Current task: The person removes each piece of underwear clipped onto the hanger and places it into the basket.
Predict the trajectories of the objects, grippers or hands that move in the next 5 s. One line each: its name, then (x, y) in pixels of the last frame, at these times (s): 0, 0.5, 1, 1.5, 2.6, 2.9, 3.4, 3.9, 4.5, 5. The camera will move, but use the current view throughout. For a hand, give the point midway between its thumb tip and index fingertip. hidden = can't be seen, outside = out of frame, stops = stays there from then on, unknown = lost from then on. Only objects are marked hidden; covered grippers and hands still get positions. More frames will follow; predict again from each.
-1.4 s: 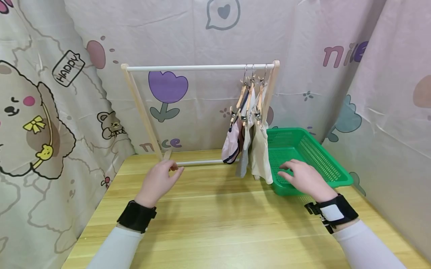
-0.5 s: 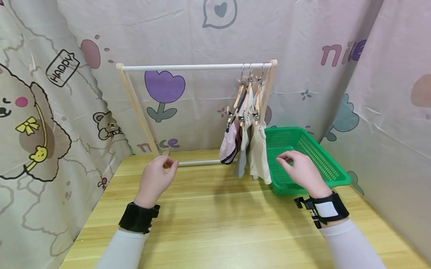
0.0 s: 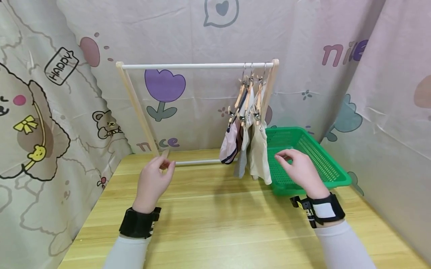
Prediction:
left hand: (174, 166) (171, 166) (175, 164) (187, 162) (226, 123) (232, 117) (239, 119) (236, 120) (229, 118) (228, 118)
right hand: (282, 158) (284, 150) (283, 148) (282, 147) (287, 145) stops

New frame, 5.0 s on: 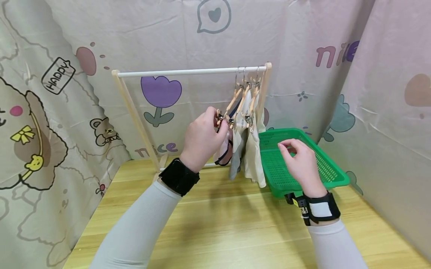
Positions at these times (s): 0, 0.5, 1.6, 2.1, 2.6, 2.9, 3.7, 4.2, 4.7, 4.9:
wooden clip hanger: (234, 99) (234, 98) (232, 99) (231, 99) (229, 99) (227, 97) (219, 92) (215, 94) (213, 97) (212, 100)
pink underwear with navy trim: (225, 147) (225, 147) (219, 143) (219, 142) (218, 140) (216, 137) (214, 131) (212, 133) (210, 135) (210, 137)
left hand: (223, 121) (224, 121) (219, 115) (217, 115) (214, 113) (210, 110) (198, 111) (192, 115) (188, 119) (187, 123)

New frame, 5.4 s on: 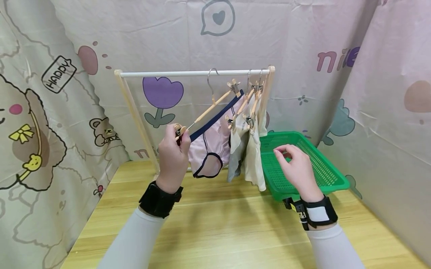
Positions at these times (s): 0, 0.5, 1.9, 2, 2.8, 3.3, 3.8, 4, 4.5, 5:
wooden clip hanger: (212, 107) (204, 111) (193, 121) (192, 121) (192, 124) (191, 125) (189, 124) (189, 123) (190, 124) (194, 127)
pink underwear with navy trim: (211, 142) (209, 144) (206, 146) (206, 146) (205, 151) (204, 152) (203, 151) (203, 151) (205, 153) (211, 157)
left hand: (185, 132) (177, 138) (163, 154) (163, 155) (163, 160) (158, 161) (152, 163) (150, 164) (145, 166) (145, 173)

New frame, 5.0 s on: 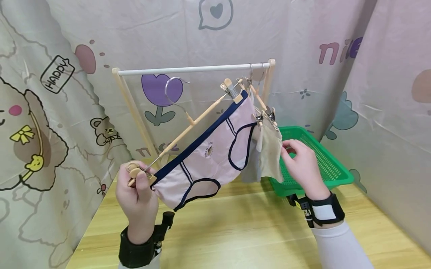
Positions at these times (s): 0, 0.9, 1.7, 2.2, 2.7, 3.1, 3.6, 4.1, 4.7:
wooden clip hanger: (193, 125) (200, 129) (207, 134) (214, 141) (228, 154) (238, 160) (244, 165) stops
pink underwear with navy trim: (211, 155) (215, 161) (219, 167) (222, 175) (231, 186) (236, 192) (239, 198) stops
left hand: (145, 172) (150, 169) (154, 170) (158, 173) (172, 176) (183, 178) (191, 180) stops
right hand: (285, 147) (294, 143) (301, 138) (309, 135) (302, 136) (295, 139) (287, 146) (285, 151) (288, 151)

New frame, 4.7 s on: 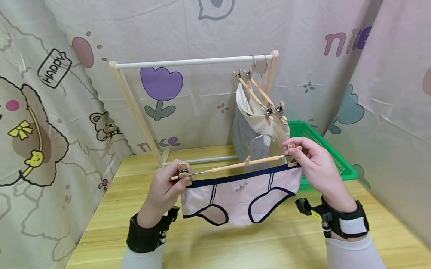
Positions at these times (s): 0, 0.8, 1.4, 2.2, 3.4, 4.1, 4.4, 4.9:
wooden clip hanger: (245, 164) (241, 164) (239, 164) (239, 168) (240, 170) (239, 173) (235, 174) (231, 176)
pink underwear with navy trim: (240, 195) (239, 193) (247, 192) (251, 194) (254, 196) (254, 198) (252, 198) (249, 198)
left hand: (192, 178) (188, 176) (192, 176) (195, 181) (201, 174) (230, 179) (233, 181) (230, 180)
right hand: (290, 147) (290, 152) (287, 150) (283, 156) (279, 160) (275, 164) (271, 167) (265, 168)

